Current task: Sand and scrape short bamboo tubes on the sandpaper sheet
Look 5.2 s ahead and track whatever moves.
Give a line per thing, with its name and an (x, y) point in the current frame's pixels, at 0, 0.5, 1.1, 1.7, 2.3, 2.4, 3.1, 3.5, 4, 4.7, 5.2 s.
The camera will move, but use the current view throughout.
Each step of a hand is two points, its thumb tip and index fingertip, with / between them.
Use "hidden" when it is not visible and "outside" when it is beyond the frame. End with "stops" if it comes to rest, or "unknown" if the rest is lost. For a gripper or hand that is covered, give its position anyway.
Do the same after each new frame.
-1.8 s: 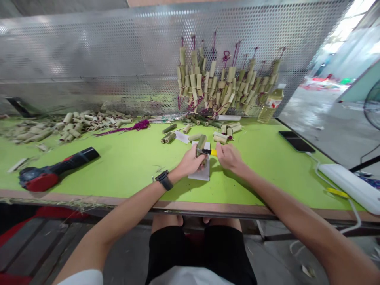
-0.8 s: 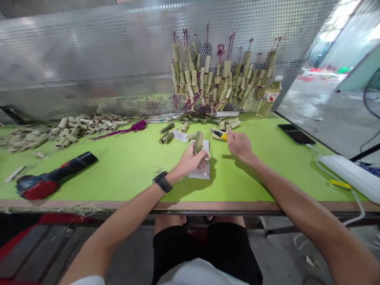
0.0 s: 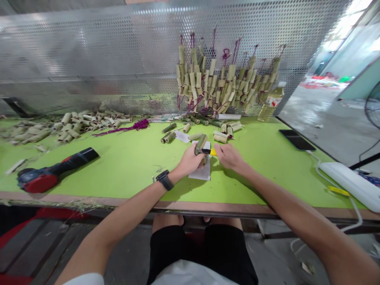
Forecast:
yellow and black utility knife: (213, 152) (214, 150) (224, 141) (217, 149) (215, 153) (215, 152) (215, 150) (215, 151) (214, 150) (212, 150) (217, 142)
left hand: (205, 154)/(205, 148) (203, 155)/(203, 152) (208, 150)/(204, 148) (209, 152)/(205, 145) (197, 141)/(208, 146) (198, 141)/(206, 147) (195, 141)/(206, 143) (197, 140)/(206, 143) (197, 141)/(207, 142) (197, 137)/(204, 143) (195, 140)/(204, 144)
right hand: (213, 145)/(218, 157) (216, 142)/(220, 154) (227, 135)/(229, 147) (216, 142)/(223, 155) (212, 143)/(221, 157) (211, 143)/(221, 156) (214, 141)/(221, 154) (215, 142)/(221, 154) (214, 141)/(221, 155) (214, 145)/(218, 156) (222, 135)/(226, 149)

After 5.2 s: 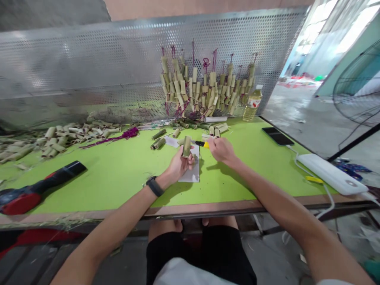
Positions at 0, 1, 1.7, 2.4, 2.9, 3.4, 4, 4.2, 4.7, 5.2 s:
yellow and black utility knife: (205, 145) (205, 149) (201, 154) (209, 145) (203, 156) (217, 140) (202, 155) (201, 155) (213, 139) (202, 155)
right hand: (209, 138)/(214, 150) (206, 142)/(211, 154) (203, 146)/(207, 157) (209, 139)/(213, 152) (202, 150)/(208, 160) (217, 134)/(220, 147) (202, 149)/(208, 159) (202, 149)/(208, 159) (216, 135)/(219, 147) (203, 149)/(209, 158)

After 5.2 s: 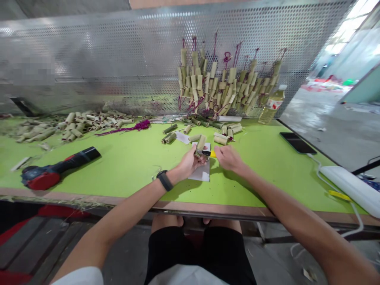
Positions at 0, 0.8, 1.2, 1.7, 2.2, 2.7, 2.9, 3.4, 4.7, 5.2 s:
yellow and black utility knife: (213, 154) (219, 146) (215, 154) (215, 156) (214, 148) (213, 152) (212, 155) (220, 141) (217, 145) (215, 150)
right hand: (213, 148)/(220, 158) (220, 139)/(225, 153) (212, 145)/(221, 158) (210, 146)/(220, 160) (220, 140)/(223, 152) (213, 145)/(220, 157) (211, 147)/(219, 159) (224, 138)/(226, 151) (221, 140)/(225, 153) (215, 144)/(222, 156)

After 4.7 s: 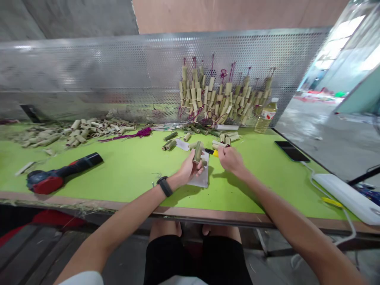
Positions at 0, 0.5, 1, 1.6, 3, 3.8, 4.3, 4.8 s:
yellow and black utility knife: (215, 153) (213, 157) (212, 159) (227, 146) (225, 145) (212, 159) (225, 146) (210, 160)
right hand: (218, 148)/(222, 161) (213, 151)/(219, 163) (214, 153)/(218, 165) (232, 142)/(233, 154) (229, 144)/(228, 156) (214, 154)/(218, 164) (230, 143)/(230, 155) (211, 154)/(216, 166)

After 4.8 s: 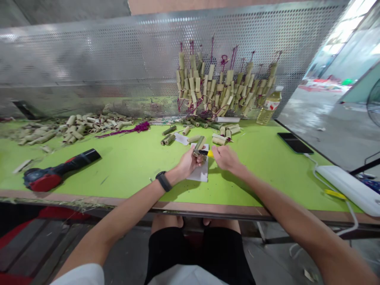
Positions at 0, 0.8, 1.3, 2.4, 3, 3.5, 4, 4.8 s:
yellow and black utility knife: (210, 154) (228, 139) (238, 142) (232, 159) stops
black smartphone: (295, 143) (295, 143) (295, 143) (276, 143) (278, 127) (282, 123) (282, 123) (271, 142)
left hand: (195, 144)/(204, 148) (195, 142)/(201, 146) (200, 147)/(197, 139) (201, 143)/(197, 150) (199, 142)/(195, 147) stops
right hand: (211, 147)/(216, 159) (231, 136)/(231, 148) (229, 144)/(238, 147) (267, 145)/(277, 139) (263, 134)/(282, 125) (266, 133)/(285, 115) (264, 133)/(292, 113) (263, 144)/(278, 131)

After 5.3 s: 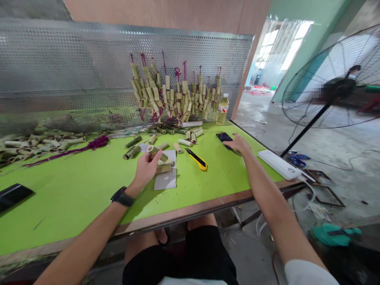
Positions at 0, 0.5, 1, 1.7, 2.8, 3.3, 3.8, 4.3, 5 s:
yellow and black utility knife: (198, 160) (198, 160) (197, 160) (186, 144) (180, 158) (196, 142) (182, 150) (179, 157) (187, 146)
short green bamboo tube: (157, 154) (157, 154) (153, 156) (147, 145) stops
short pale bamboo tube: (164, 169) (164, 169) (164, 169) (161, 159) (166, 157) (175, 163) (165, 156) stops
left hand: (162, 150)/(159, 158) (163, 150)/(160, 155) (158, 144)/(158, 156) (170, 158)/(166, 154) (175, 163)/(171, 157) (179, 168)/(176, 165) (172, 159)/(169, 153) (173, 161)/(171, 156) (172, 160)/(171, 159)
right hand: (223, 143)/(232, 133) (229, 140)/(239, 134) (191, 161)/(203, 162) (183, 150)/(183, 147) (181, 151)/(186, 162) (197, 137)/(199, 149) (182, 142)/(185, 156) (177, 147)/(185, 162) (189, 140)/(193, 153)

